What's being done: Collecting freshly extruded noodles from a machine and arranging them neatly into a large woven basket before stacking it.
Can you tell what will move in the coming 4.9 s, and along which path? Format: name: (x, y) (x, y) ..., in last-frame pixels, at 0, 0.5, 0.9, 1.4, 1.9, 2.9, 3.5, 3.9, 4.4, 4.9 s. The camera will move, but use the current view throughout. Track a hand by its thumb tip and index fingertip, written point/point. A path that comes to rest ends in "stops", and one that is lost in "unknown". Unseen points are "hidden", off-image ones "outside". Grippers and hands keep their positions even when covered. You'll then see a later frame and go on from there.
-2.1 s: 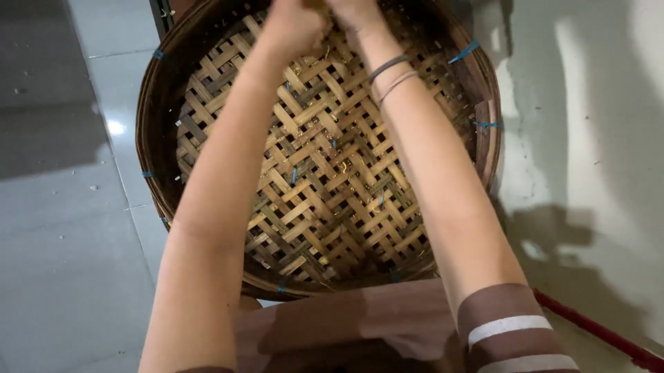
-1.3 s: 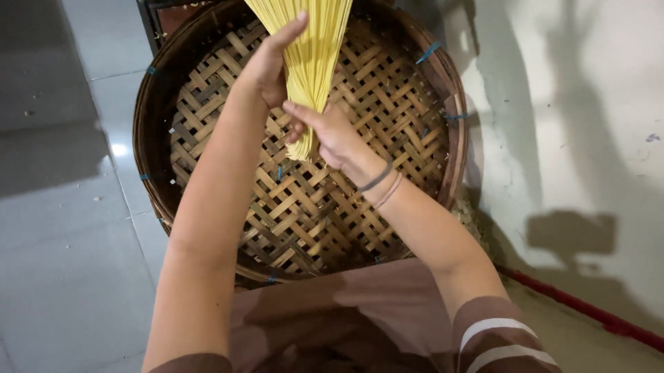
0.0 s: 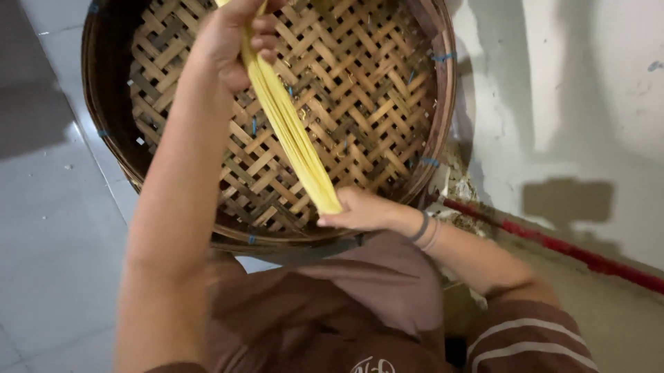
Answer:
bundle of long yellow noodles: (280, 114) (234, 120) (227, 147) (246, 132) (237, 106) (312, 135) (354, 148) (360, 144) (333, 153) (334, 116)
left hand: outside/(279, 10) (247, 126)/(249, 137) (245, 175)/(247, 188) (267, 225)/(262, 232) (268, 231)/(275, 224) (244, 82)/(298, 88) (358, 99)/(366, 92) (360, 107)/(364, 90) (346, 130)/(346, 127) (376, 192)/(359, 204)
right hand: (323, 225)/(326, 221) (385, 192)/(383, 187) (363, 220)/(363, 210) (344, 154)/(348, 145) outside (301, 117)/(302, 132) (349, 178)/(348, 185) (367, 180)/(370, 189) (376, 195)/(376, 166) outside

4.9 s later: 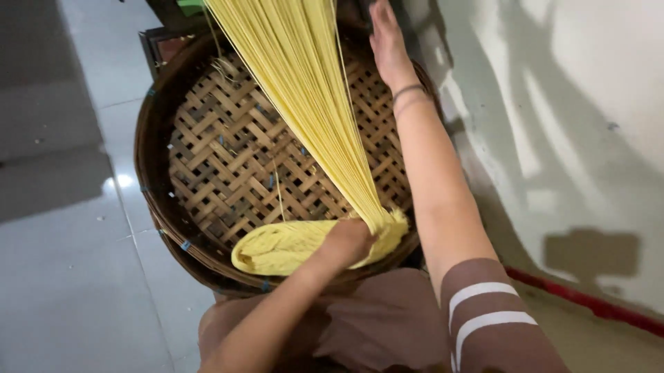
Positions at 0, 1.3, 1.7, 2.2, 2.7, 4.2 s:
bundle of long yellow noodles: (337, 171) (365, 172) (320, 208) (276, 223) (276, 205) (310, 201)
left hand: (376, 238)/(362, 250) (390, 223)/(386, 220) (286, 146)/(303, 116) (247, 185)/(241, 171) (292, 279)/(290, 260) (208, 223)/(214, 208)
right hand: (386, 17)/outside (318, 107)/(324, 105) (290, 191)/(281, 166) (286, 196)/(238, 187) (287, 22)/(244, 43) (350, 144)/(347, 148)

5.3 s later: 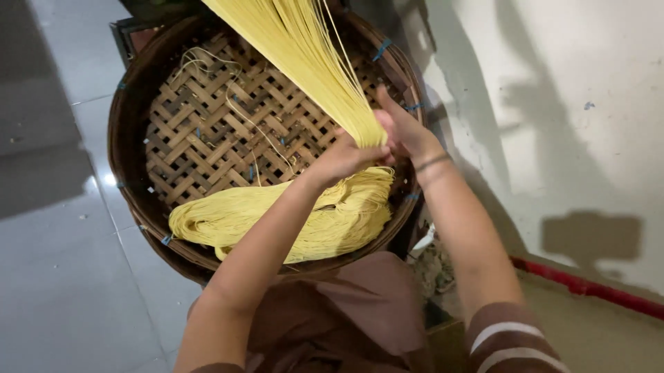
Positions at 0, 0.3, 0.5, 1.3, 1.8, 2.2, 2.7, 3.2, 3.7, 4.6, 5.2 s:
bundle of long yellow noodles: (332, 192) (335, 193) (340, 188) (318, 194) (296, 198) (296, 170) (255, 190) (259, 204) (282, 190) (262, 185) (260, 194)
left hand: (388, 152)/(386, 144) (396, 159)/(401, 148) (368, 119)/(390, 144) (282, 85)/(298, 85) (287, 159)/(281, 156) (316, 191)/(310, 189) (239, 186)/(239, 186) (177, 129)/(175, 117) (233, 145)/(238, 151) (298, 236)/(278, 246) (133, 191)/(140, 161)
right hand: (376, 92)/(345, 107) (359, 98)/(340, 106) (379, 125)/(378, 133) (389, 167)/(389, 154) (370, 136)/(370, 116) outside (176, 60)/(192, 82) (211, 126)/(207, 133) (206, 213)/(217, 204) outside/(210, 6) (277, 56)/(279, 60)

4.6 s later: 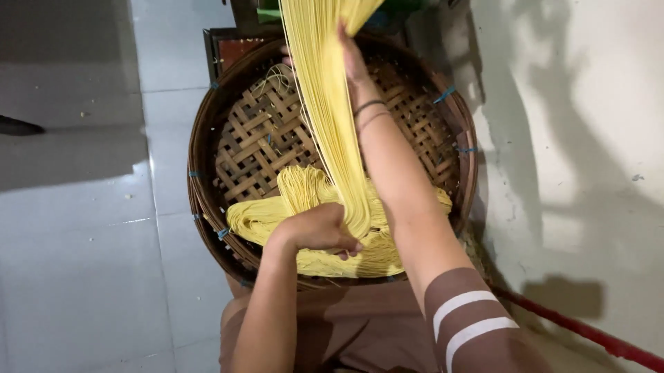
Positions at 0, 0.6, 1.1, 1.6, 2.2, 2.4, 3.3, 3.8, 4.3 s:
bundle of long yellow noodles: (332, 197) (322, 205) (337, 207) (339, 206) (343, 203) (349, 205) (373, 203) (344, 203) (342, 196)
left hand: (362, 250)/(342, 257) (209, 182)/(221, 156) (214, 191)/(215, 163) (252, 207)/(250, 195) (344, 63)/(325, 41) (395, 55)/(365, 37) (389, 43)/(404, 44) (365, 106)/(359, 101) (360, 155)/(347, 146)
right hand: (341, 25)/(310, 34) (368, 86)/(364, 90) (396, 141)/(391, 140) (408, 169)/(412, 163) (394, 183)/(410, 191) (393, 184)/(409, 177) (459, 159)/(463, 146) (436, 182)/(440, 170) (433, 98)/(433, 83)

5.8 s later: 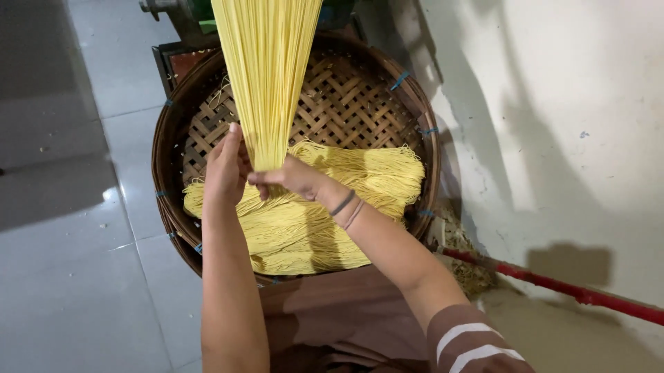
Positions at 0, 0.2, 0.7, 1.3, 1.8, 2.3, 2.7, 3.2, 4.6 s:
bundle of long yellow noodles: (296, 202) (293, 202) (303, 197) (293, 188) (295, 189) (308, 189) (304, 191) (314, 190) (318, 183)
left hand: (230, 139)/(244, 140) (237, 135)/(245, 145) (320, 177)/(317, 172) (323, 227)/(312, 232) (163, 169)/(179, 148) (198, 166)/(200, 143) (249, 58)/(233, 51) (363, 40)/(361, 35) (337, 55)/(338, 57)
right hand: (249, 179)/(264, 196) (251, 208)/(268, 220) (330, 146)/(293, 140) (245, 69)/(231, 79) (356, 76)/(345, 76) (330, 136)/(335, 130) (331, 155)/(336, 146) (327, 153)/(329, 149) (410, 138)/(412, 126)

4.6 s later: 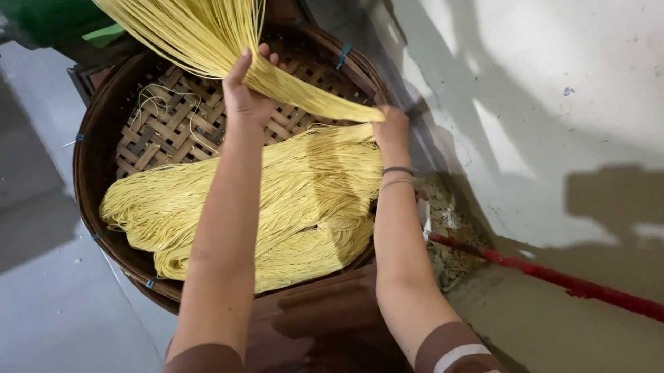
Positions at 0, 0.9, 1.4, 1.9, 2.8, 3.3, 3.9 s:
bundle of long yellow noodles: (275, 192) (268, 193) (250, 191) (243, 194) (240, 186) (212, 186) (221, 197)
left hand: (254, 49)/(261, 49) (294, 145)/(288, 137) (255, 138)/(248, 126) (102, 52)/(141, 57) (232, 139)/(227, 141) (129, 116)/(116, 140) (187, 220)/(184, 218)
right hand: (375, 120)/(377, 106) (310, 15)/(309, 11) (168, 106)/(162, 106) (193, 175)/(195, 170) (245, 15)/outside (219, 76)/(201, 92) (130, 43)/(129, 39)

